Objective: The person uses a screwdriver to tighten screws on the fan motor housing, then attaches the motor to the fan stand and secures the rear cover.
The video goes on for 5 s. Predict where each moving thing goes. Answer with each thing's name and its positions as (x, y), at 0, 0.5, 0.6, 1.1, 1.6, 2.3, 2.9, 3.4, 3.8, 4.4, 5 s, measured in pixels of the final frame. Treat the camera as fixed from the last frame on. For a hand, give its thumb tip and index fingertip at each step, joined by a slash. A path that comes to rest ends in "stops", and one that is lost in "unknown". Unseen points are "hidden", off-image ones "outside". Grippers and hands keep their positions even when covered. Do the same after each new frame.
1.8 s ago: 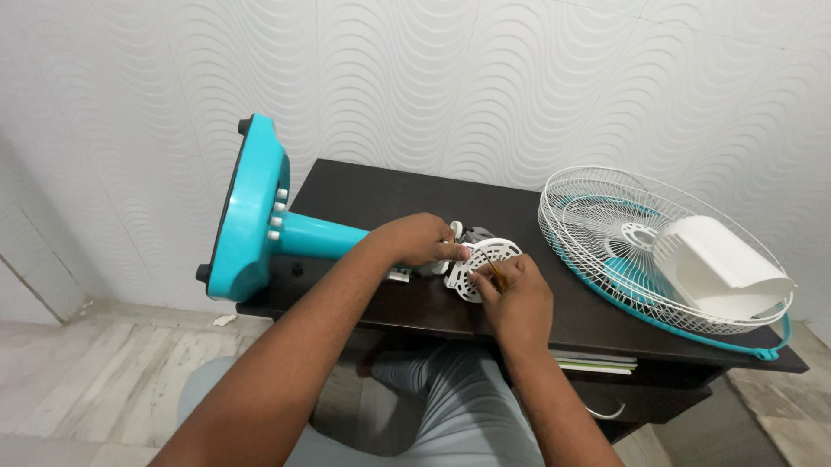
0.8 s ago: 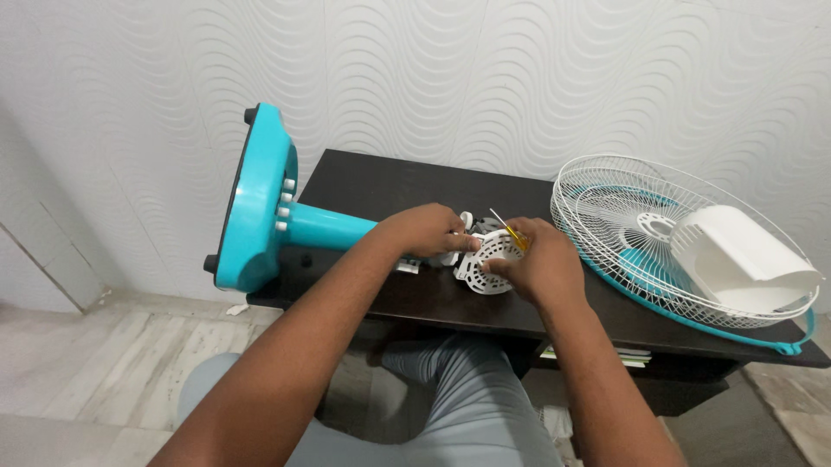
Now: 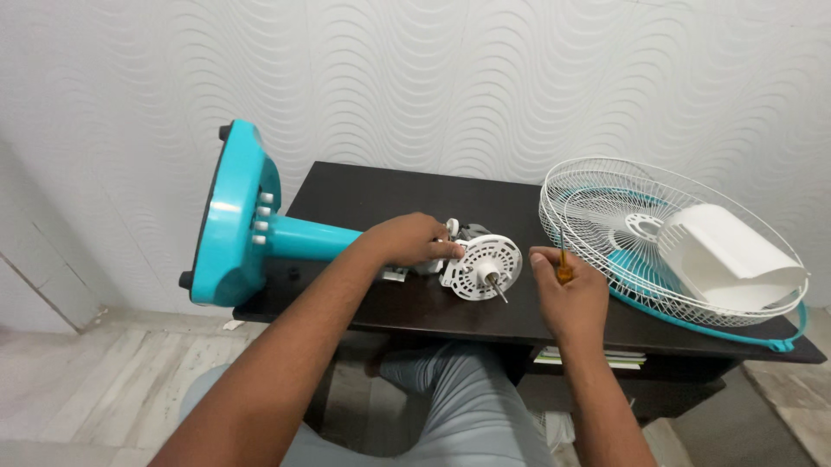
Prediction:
teal fan stand with motor: (309, 241) (315, 231) (318, 233) (390, 251) (323, 242) (324, 240) (311, 245) (316, 237) (312, 239) (307, 251) (303, 254)
yellow-handled screwdriver: (562, 265) (516, 301) (516, 303) (519, 304) (512, 302) (514, 304) (512, 306) (549, 284) (513, 287) (509, 287) (506, 293)
left hand: (462, 254)/(441, 253) (461, 255)/(432, 251) (473, 247)/(442, 205) (410, 229)/(430, 225) (229, 247)/(258, 226) (217, 271)/(252, 243) (459, 253)/(470, 237) (476, 256)/(425, 255) (473, 249)/(427, 263) (476, 239)/(432, 258) (472, 244)/(424, 267)
right hand: (536, 258)/(536, 254) (493, 292)/(499, 279) (494, 291)/(498, 275) (500, 284)/(497, 267) (494, 286)/(495, 274) (495, 284)/(497, 271) (493, 293)/(496, 271) (541, 312)/(554, 278) (511, 300)/(519, 282) (502, 291)/(508, 274) (497, 291)/(505, 280)

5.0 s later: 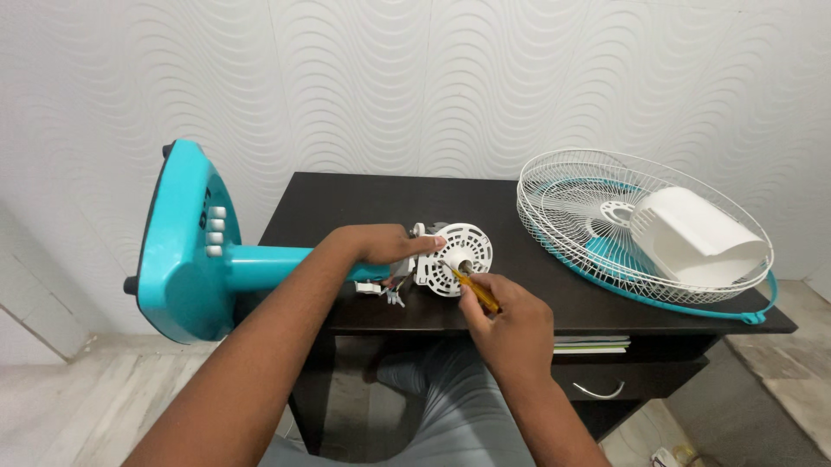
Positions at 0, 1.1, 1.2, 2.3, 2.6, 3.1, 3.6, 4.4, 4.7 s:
left hand: (443, 242)/(400, 268) (447, 250)/(426, 258) stops
right hand: (466, 288)/(473, 276) (475, 293)/(482, 283) (476, 292)/(483, 283) (483, 291)/(496, 289) (484, 290)/(507, 279) (475, 306)/(500, 297) (489, 287)/(502, 299) (487, 304)/(505, 287) (483, 289)/(495, 310)

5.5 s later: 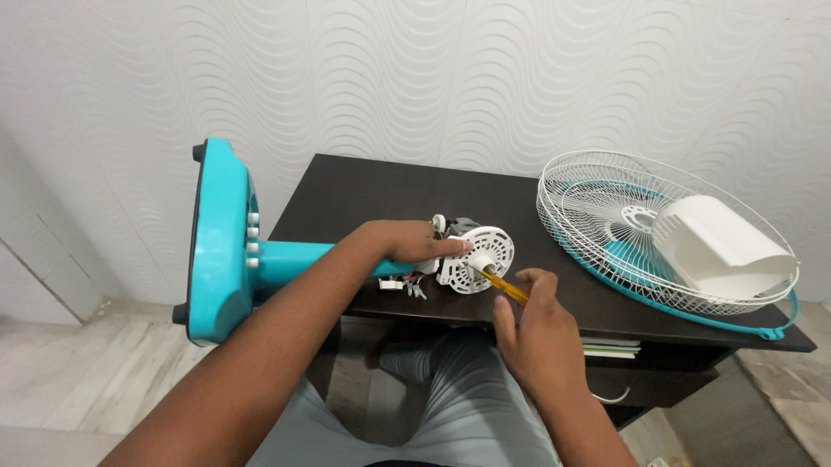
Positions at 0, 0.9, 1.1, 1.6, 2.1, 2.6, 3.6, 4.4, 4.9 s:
yellow-handled screwdriver: (503, 285) (502, 282) (499, 277) (498, 280) (495, 286) (498, 292) (498, 303) (499, 284) (500, 283)
right hand: (503, 300)/(527, 282) (508, 292)/(525, 295) (511, 284)/(521, 277) (511, 278)/(514, 299) (501, 306)/(516, 305) (491, 302)/(514, 295) (496, 305)/(504, 299) (500, 284)/(506, 280) (506, 286)/(510, 282)

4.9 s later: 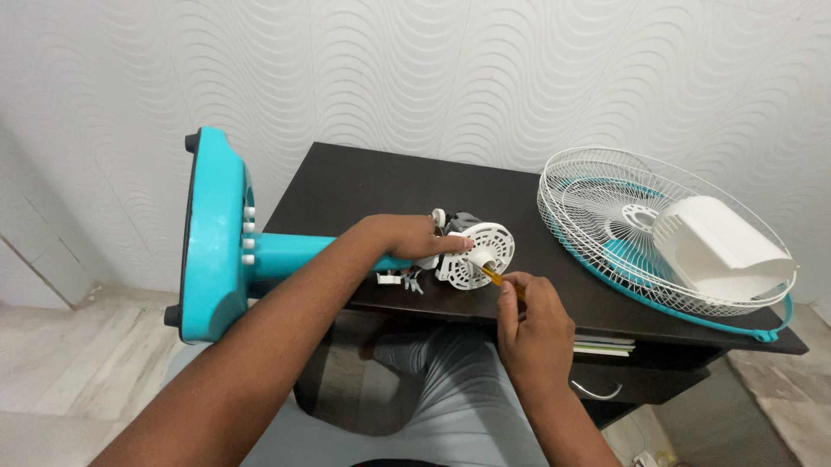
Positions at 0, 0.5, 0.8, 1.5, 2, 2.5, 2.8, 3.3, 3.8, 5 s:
teal fan stand with motor: (293, 253) (293, 252) (292, 252) (292, 250) (295, 247) (294, 249) (294, 249) (287, 238) (291, 213) (345, 170)
yellow-handled screwdriver: (499, 280) (497, 279) (495, 277) (484, 275) (485, 274) (484, 271) (483, 273) (555, 280) (549, 303) (537, 258)
left hand: (471, 247)/(433, 251) (468, 246)/(438, 251) (469, 246)/(440, 251) (468, 247)/(449, 246) (469, 246)/(437, 250) (468, 248)/(430, 246) (470, 249)/(437, 244) (459, 263)/(442, 248) (451, 275)/(430, 240) (451, 252)/(482, 182)
right hand: (504, 283)/(509, 280) (503, 282)/(507, 280) (502, 282)/(507, 278) (482, 285)/(498, 294) (495, 298)/(508, 297) (492, 274)/(500, 293) (488, 277)/(498, 294) (554, 300)/(559, 309) (546, 322)/(544, 331) (491, 265)/(520, 245)

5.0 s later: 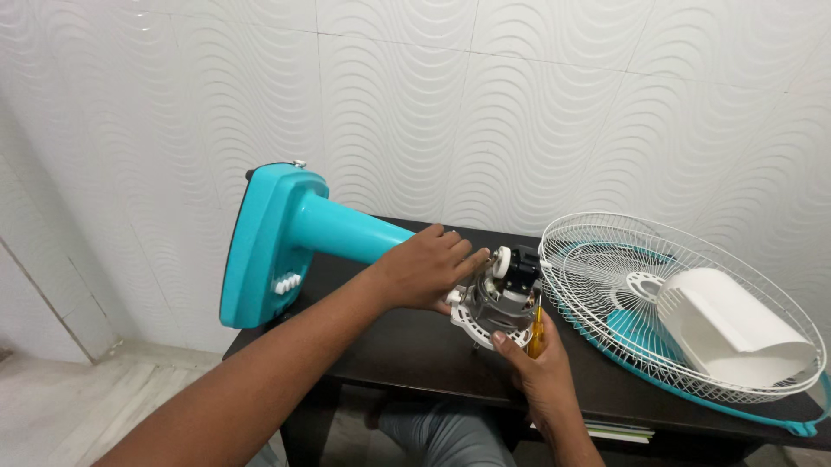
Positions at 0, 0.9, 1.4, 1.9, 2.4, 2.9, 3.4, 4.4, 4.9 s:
yellow-handled screwdriver: (536, 333) (524, 325) (540, 344) (547, 354) stops
left hand: (454, 318)/(485, 249) (443, 295)/(465, 265) (436, 304)/(472, 263) (462, 358)/(477, 259) (485, 341)/(470, 258) (473, 271)/(462, 262) (480, 281)/(480, 276) (481, 286)/(479, 281) (442, 313)/(491, 280)
right hand: (495, 333)/(527, 312) (490, 357)/(519, 310) (528, 357)/(551, 330) (469, 367)/(526, 319) (476, 356)/(520, 316) (458, 337)/(500, 297) (441, 347)/(471, 293) (463, 357)/(490, 281) (471, 345)/(501, 284)

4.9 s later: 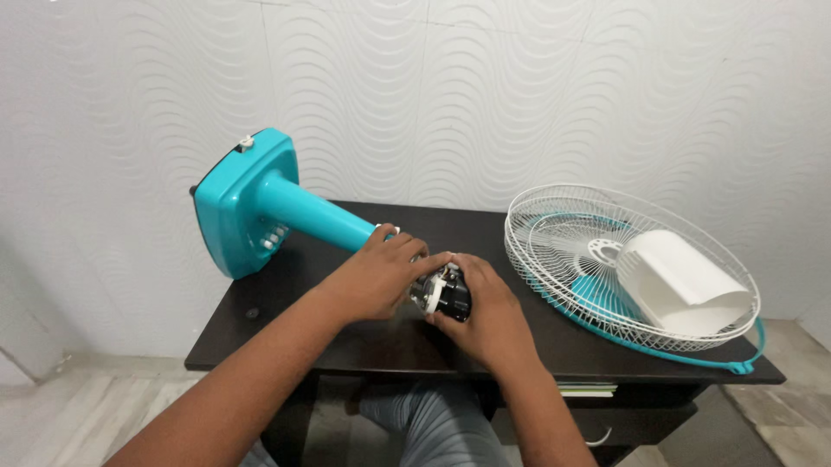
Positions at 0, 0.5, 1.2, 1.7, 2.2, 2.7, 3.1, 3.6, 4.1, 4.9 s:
teal fan stand with motor: (318, 218) (310, 216) (314, 216) (314, 215) (311, 216) (306, 219) (303, 215) stops
white plastic rear motor cover: (680, 283) (680, 283) (664, 278) (647, 262) (497, 315) (457, 356) (446, 339) (439, 344) (421, 337) (526, 362)
left hand: (405, 291)/(449, 254) (427, 327)/(444, 254) (430, 325)/(443, 253) (431, 326)/(444, 254) (432, 324)/(442, 255) (395, 285)/(437, 262) (444, 240)/(429, 260) (446, 244)/(425, 258) (449, 247)/(413, 268) (378, 266)/(439, 254)
right hand: (434, 318)/(458, 257) (498, 283)/(536, 236) (696, 265)/(735, 270) (644, 268)/(706, 247) (496, 367)/(565, 300) (464, 410)/(499, 372) (456, 374)/(478, 365) (453, 383)/(469, 376) (421, 388)/(436, 362) (482, 400)/(559, 342)

